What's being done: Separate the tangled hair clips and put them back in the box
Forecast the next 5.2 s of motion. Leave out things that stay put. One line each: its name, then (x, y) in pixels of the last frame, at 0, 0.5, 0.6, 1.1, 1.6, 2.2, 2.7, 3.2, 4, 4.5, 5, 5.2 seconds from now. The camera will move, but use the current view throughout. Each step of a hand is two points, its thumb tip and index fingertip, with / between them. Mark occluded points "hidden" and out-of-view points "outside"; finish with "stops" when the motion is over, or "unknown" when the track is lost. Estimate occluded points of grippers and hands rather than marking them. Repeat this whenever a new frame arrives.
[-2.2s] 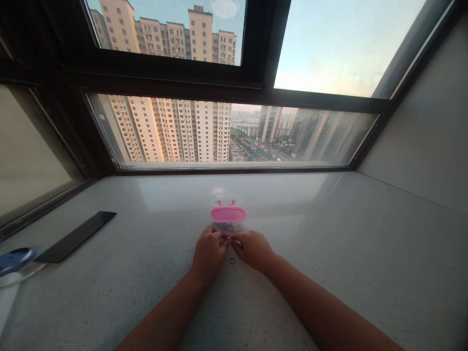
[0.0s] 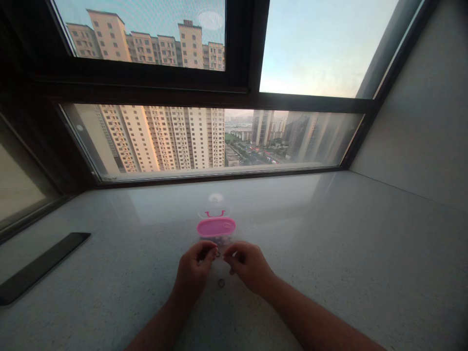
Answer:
left hand: (216, 250)/(217, 249) (217, 250)/(217, 252) (217, 250)/(216, 253) (218, 252)/(219, 254) (222, 256)/(222, 257) (221, 258)/(222, 257) (219, 252)/(219, 252) stops

